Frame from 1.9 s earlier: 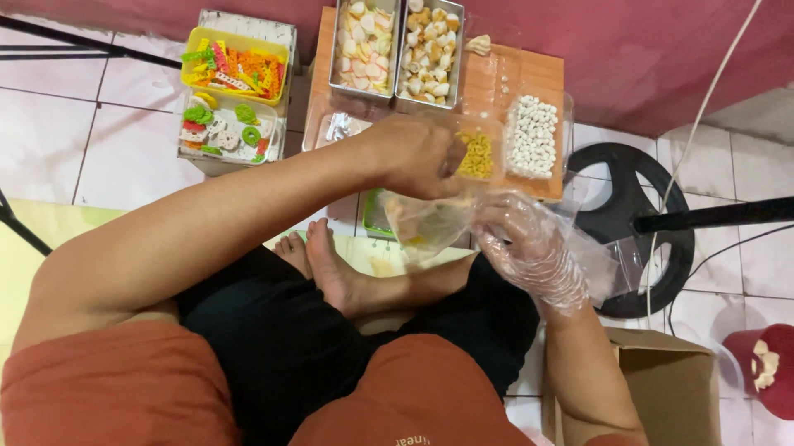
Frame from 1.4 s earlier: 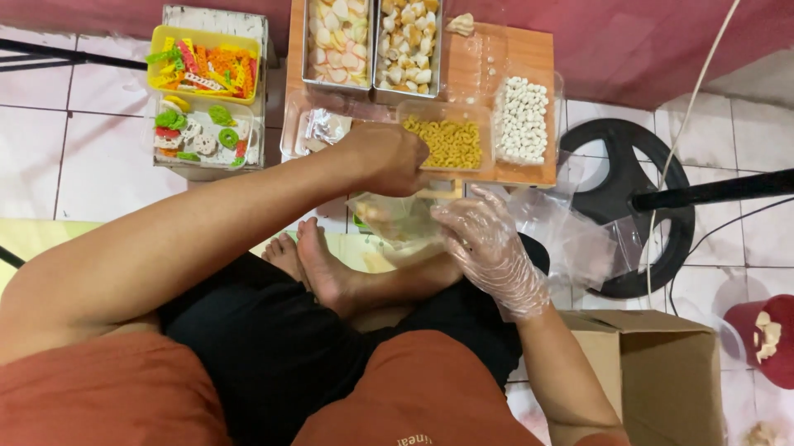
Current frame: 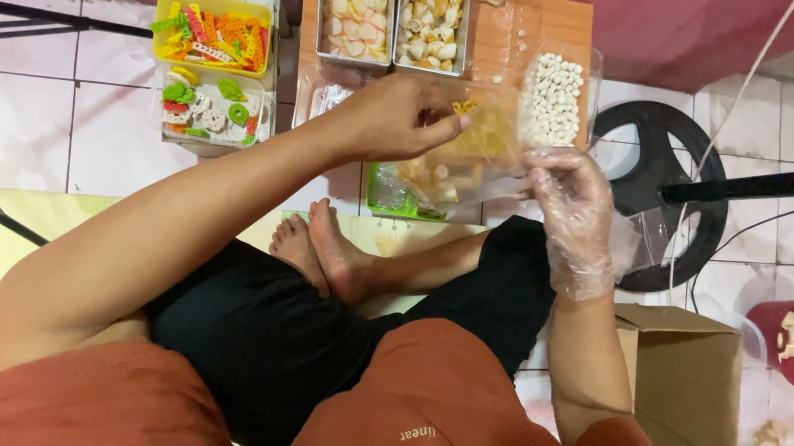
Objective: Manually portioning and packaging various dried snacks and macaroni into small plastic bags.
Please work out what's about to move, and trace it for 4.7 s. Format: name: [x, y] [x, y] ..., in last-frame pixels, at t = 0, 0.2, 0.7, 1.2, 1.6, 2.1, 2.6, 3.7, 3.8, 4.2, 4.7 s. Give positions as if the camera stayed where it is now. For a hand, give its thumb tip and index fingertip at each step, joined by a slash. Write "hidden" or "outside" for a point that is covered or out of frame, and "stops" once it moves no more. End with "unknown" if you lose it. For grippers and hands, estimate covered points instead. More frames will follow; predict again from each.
clear plastic bag with pale crackers: [462, 159] [411, 185] [360, 189] [330, 180] [326, 184] [331, 177] stops
left hand: [456, 124]/[452, 117] [427, 134]/[390, 138] [327, 170]/[317, 173] [298, 164]/[292, 160] [292, 163]/[285, 174] [293, 150]/[275, 171] [243, 165]/[218, 162] [349, 234]/[339, 237] stops
right hand: [529, 177]/[538, 169] [461, 196]/[459, 187] [381, 194]/[376, 188] [355, 181]/[350, 177] [353, 180]/[345, 170] [376, 194]/[374, 174] [396, 207]/[392, 199] [414, 192]/[415, 184] [415, 190]/[418, 182] [391, 188]/[391, 171] [397, 182]/[398, 170]

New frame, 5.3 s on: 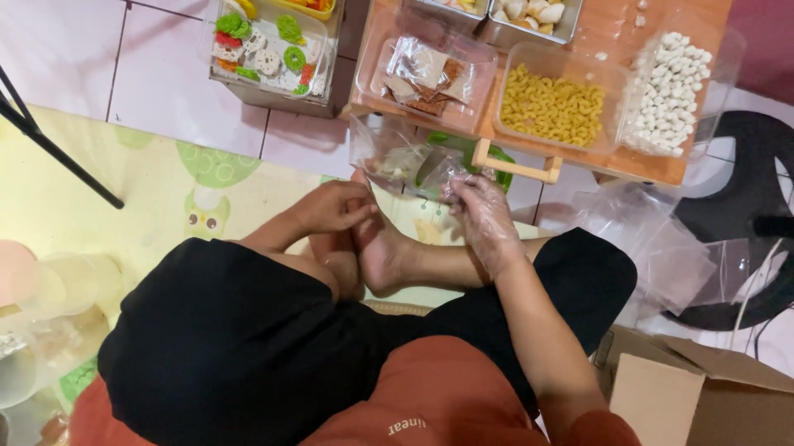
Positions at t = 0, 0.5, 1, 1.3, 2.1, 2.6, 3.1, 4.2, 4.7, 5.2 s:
small clear plastic bag: [440, 177] [442, 124] [428, 142] [430, 140] [426, 148] [422, 151] [422, 148] [446, 142] [442, 150] [442, 148]
left hand: [369, 212]/[366, 210] [413, 104]/[414, 73] [425, 141]/[423, 131] [414, 154]/[409, 147] [412, 152]/[407, 145] [413, 154]/[406, 148] [413, 153]/[404, 147] [445, 154]/[436, 143] [441, 164]/[433, 154] [438, 155]/[431, 153]
right hand: [455, 180]/[457, 179] [462, 147]/[466, 137] [433, 159]/[438, 149] [439, 153]/[431, 155] [437, 155]/[432, 157] [428, 161]/[426, 155] [422, 165]/[427, 160] [434, 164]/[451, 146] [445, 159]/[447, 156] [442, 161]/[447, 153]

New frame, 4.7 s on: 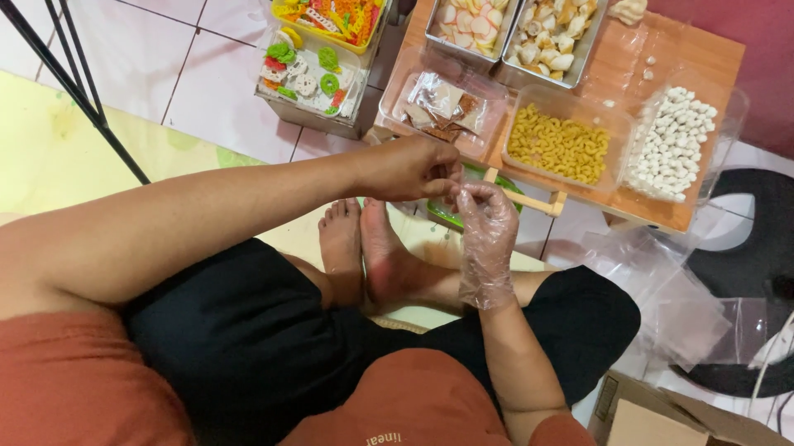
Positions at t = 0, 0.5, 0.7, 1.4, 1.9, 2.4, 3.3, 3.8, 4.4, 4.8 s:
small clear plastic bag: [457, 185] [457, 183] [456, 185] [446, 192] [452, 186] [471, 192] [495, 160] [509, 143] [512, 163] [502, 175]
left hand: [454, 197]/[448, 187] [452, 189]/[446, 186] [452, 191]/[448, 186] [447, 199]/[434, 188] [443, 203]/[463, 165] [478, 205]/[487, 176] [527, 167]/[514, 157] [538, 165]/[511, 146] [540, 179]/[516, 142] [521, 194]/[524, 157]
right hand: [459, 193]/[461, 191] [455, 194]/[461, 188] [452, 197]/[457, 194] [443, 201]/[432, 193] [447, 208]/[447, 203] [481, 210]/[477, 208] unknown

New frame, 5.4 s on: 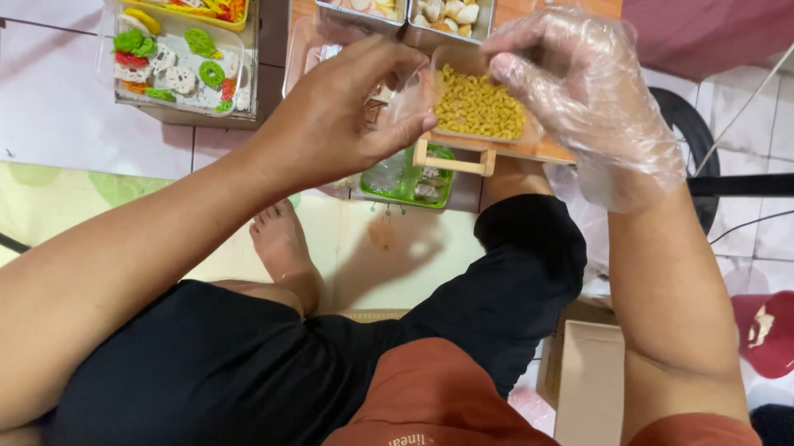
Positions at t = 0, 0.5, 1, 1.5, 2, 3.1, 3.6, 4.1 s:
small clear plastic bag: [404, 102] [384, 108] [428, 72] [408, 105] [416, 97] [454, 92] stops
handful of yellow macaroni: hidden hidden [492, 82] [504, 82] [494, 81] [492, 65] stops
left hand: [426, 121]/[422, 70] [399, 129]/[391, 87] [436, 90]/[432, 53] [419, 125]/[414, 95] [423, 115]/[419, 83] [466, 110]/[467, 67] stops
right hand: [492, 73]/[488, 60] [473, 119]/[467, 78] [491, 96]/[488, 76] [510, 82]/[512, 64] [503, 79]/[507, 66] [499, 71]/[505, 47] [496, 67]/[506, 45] [483, 70]/[490, 46]

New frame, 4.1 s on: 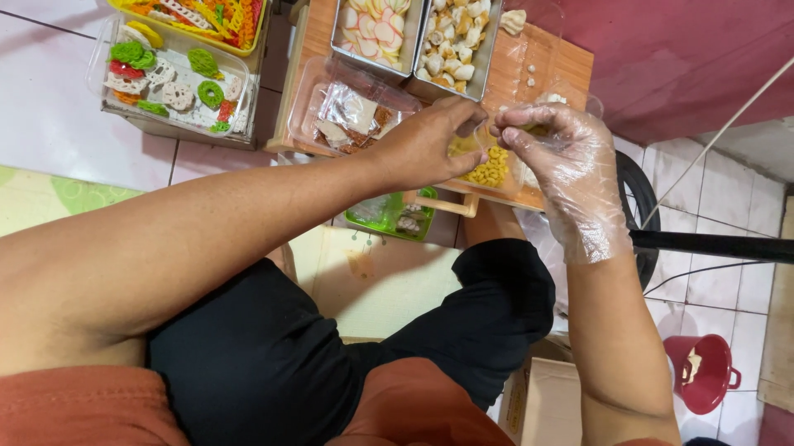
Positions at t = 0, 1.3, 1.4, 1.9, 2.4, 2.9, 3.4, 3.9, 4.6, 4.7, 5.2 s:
right hand: [502, 133]/[510, 115] [515, 143]/[509, 117] [525, 141]/[513, 116] [513, 141]/[504, 121] [516, 140]/[505, 117] [517, 126]/[513, 106] [465, 156]/[468, 141] [479, 145]/[481, 131] [510, 138]/[514, 115] [503, 141]/[506, 116] [465, 159]/[476, 140]

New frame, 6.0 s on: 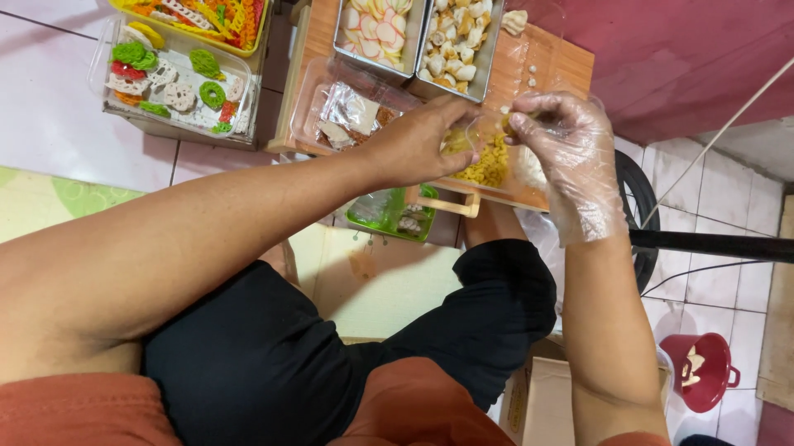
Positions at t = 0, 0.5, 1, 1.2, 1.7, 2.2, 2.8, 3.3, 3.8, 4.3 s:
small clear plastic bag: [463, 139] [465, 138] [467, 137] [467, 136] [465, 138] [466, 138] [467, 138] [463, 121] [459, 123] [461, 127]
left hand: [471, 158]/[476, 119] [469, 157]/[478, 118] [471, 156]/[477, 118] [471, 156]/[477, 118] [470, 156]/[478, 119] [471, 155]/[478, 120] [472, 154]/[478, 118] [489, 138]/[483, 108] [484, 141]/[479, 109] [472, 155]/[476, 115]
right hand: [511, 120]/[520, 105] [501, 119]/[508, 102] [498, 121]/[505, 108] [498, 122]/[505, 108] [504, 120]/[510, 106] [503, 128]/[503, 111] [497, 127]/[497, 109] [485, 152]/[487, 137] [476, 155]/[472, 130] [503, 133]/[515, 117]

